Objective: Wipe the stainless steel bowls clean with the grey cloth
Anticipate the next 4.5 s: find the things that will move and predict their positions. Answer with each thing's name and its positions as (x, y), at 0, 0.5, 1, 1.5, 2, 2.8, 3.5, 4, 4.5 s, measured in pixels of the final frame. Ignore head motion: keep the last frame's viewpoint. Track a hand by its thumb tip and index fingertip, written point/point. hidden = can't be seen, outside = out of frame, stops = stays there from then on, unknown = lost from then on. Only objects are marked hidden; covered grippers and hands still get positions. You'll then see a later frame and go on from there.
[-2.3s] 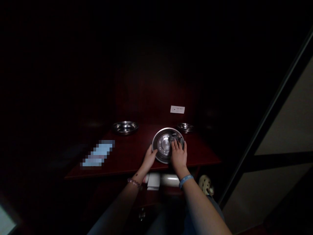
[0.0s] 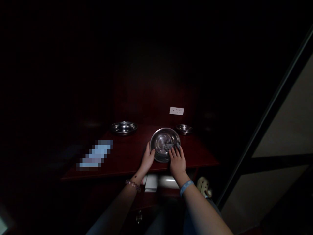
grey cloth: (172, 147) (168, 151) (166, 151) (164, 151) (162, 152) (161, 153) (173, 144) (174, 142) (170, 150)
left hand: (155, 148)/(152, 140) (161, 151)/(156, 142) (164, 153)/(155, 142) (159, 150)/(155, 143) (158, 150)/(157, 145) stops
right hand: (171, 159)/(168, 151) (165, 162)/(165, 152) (162, 160)/(163, 152) (159, 159)/(160, 152) (156, 161)/(157, 152) (159, 166)/(158, 153) (172, 156)/(171, 147) (173, 154)/(170, 144) (168, 159)/(167, 152)

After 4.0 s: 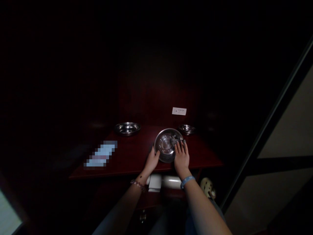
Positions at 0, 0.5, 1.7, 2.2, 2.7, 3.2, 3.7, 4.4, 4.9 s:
grey cloth: (178, 142) (173, 150) (163, 155) (167, 149) (171, 143) (160, 152) (163, 153) (169, 145) (171, 143)
left hand: (159, 150)/(159, 144) (159, 149)/(160, 144) (156, 145)/(159, 144) (157, 145)/(158, 143) (158, 145)/(158, 143) (157, 145)/(157, 142) (156, 145)/(156, 143) (155, 144)/(155, 143) (159, 146)/(161, 146)
right hand: (176, 154)/(174, 144) (171, 160)/(171, 152) (167, 157)/(161, 151) unknown

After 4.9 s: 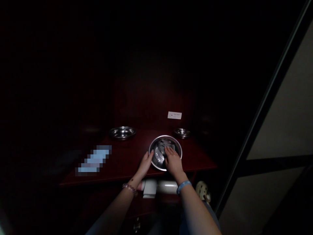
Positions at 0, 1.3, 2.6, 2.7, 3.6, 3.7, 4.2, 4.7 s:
large stainless steel bowl: (165, 153) (160, 149) (162, 150) stops
grey cloth: (166, 147) (154, 159) (166, 156) (168, 155) (157, 158) stops
left hand: (155, 150)/(156, 150) (147, 148)/(150, 149) (151, 149)/(152, 150) (151, 149)/(152, 151) stops
right hand: (167, 160)/(164, 148) (155, 168)/(151, 156) (166, 163)/(161, 160) (167, 163)/(163, 157) (158, 167)/(153, 157) (156, 167)/(152, 156) stops

